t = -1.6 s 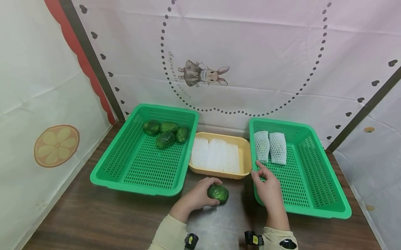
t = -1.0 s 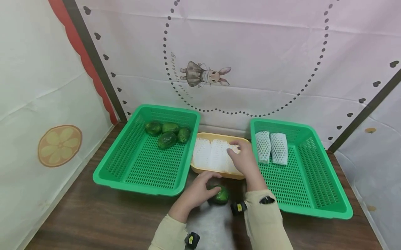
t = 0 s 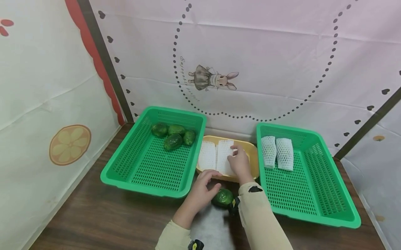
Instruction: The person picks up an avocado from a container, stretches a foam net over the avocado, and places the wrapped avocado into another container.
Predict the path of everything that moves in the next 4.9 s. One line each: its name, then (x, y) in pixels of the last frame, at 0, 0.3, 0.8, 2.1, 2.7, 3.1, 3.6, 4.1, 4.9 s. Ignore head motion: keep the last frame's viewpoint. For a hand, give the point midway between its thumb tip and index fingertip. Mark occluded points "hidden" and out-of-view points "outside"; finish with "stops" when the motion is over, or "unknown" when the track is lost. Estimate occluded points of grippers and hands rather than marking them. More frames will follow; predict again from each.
green avocado: (222, 198) (222, 198) (222, 198) (222, 198) (222, 198) (223, 198) (223, 196) (248, 152) (250, 163)
white foam net: (225, 156) (228, 154) (227, 156) (228, 168) (216, 165) (215, 169) (209, 159) (217, 165) (224, 172)
left hand: (213, 179) (213, 179) (210, 170) (205, 162) (195, 159) (199, 157) (200, 160) (207, 167) (214, 172)
right hand: (222, 151) (226, 148) (229, 151) (231, 160) (223, 169) (213, 191) (213, 193) (243, 152) (244, 153)

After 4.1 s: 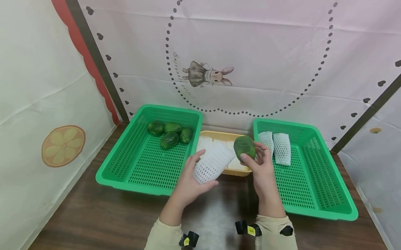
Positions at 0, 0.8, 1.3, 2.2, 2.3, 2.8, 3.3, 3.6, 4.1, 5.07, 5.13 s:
green avocado: (244, 149) (246, 160) (240, 162) (224, 174) (224, 174) (223, 178) (227, 179) (228, 179) (228, 180) (231, 166) (242, 161)
white foam net: (214, 162) (221, 169) (224, 170) (218, 176) (218, 176) (218, 178) (224, 179) (224, 179) (224, 180) (232, 166) (242, 161)
left hand: (203, 165) (210, 170) (214, 170) (218, 169) (217, 171) (209, 177) (214, 177) (208, 180) (211, 181) (202, 165) (197, 165)
right hand: (239, 149) (240, 150) (234, 150) (215, 172) (217, 172) (221, 175) (224, 176) (229, 175) (235, 170) (229, 161) (236, 156)

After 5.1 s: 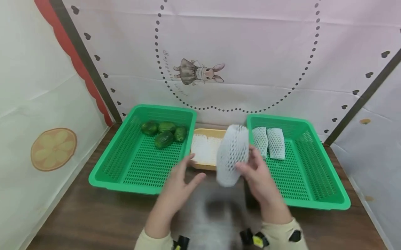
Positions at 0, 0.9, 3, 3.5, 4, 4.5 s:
green avocado: (232, 156) hidden (293, 146) stops
white foam net: (232, 156) hidden (293, 146) stops
left hand: (190, 162) (179, 166) (179, 167) (180, 167) (180, 167) (165, 134)

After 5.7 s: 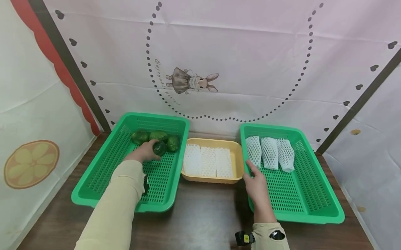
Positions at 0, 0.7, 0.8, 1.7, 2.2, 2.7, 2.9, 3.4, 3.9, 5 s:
green avocado: (159, 148) (162, 158) (163, 158) (165, 138) (175, 133) (193, 132) (203, 135) (218, 145) (217, 158) (215, 173)
left hand: (153, 149) (156, 157) (156, 157) (157, 137) (166, 131) (185, 130) (196, 132) (211, 142) (209, 156) (204, 173)

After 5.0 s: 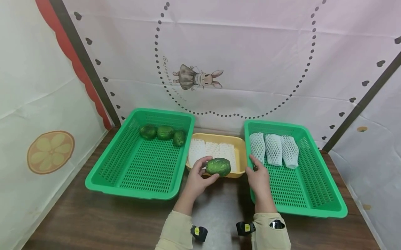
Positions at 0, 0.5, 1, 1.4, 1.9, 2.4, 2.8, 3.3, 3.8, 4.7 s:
green avocado: (218, 167) (217, 175) (216, 180) (214, 187) (214, 190) stops
left hand: (207, 166) (207, 174) (205, 179) (205, 185) (205, 188) (207, 185) (181, 160) stops
right hand: (241, 160) (241, 160) (241, 160) (241, 160) (241, 160) (241, 160) (241, 160) (228, 147) (220, 154) (223, 148)

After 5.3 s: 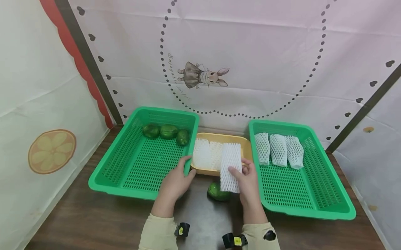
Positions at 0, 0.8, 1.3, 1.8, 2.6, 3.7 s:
green avocado: (218, 192) (218, 192) (218, 192) (218, 192) (220, 190) (245, 164)
white foam net: (231, 167) (230, 174) (225, 173) (221, 171) (206, 170) (212, 183)
left hand: (185, 161) (201, 162) (204, 166) (201, 165) (192, 159) (207, 175)
right hand: (226, 162) (224, 169) (228, 167) (227, 165) (215, 187) (245, 164)

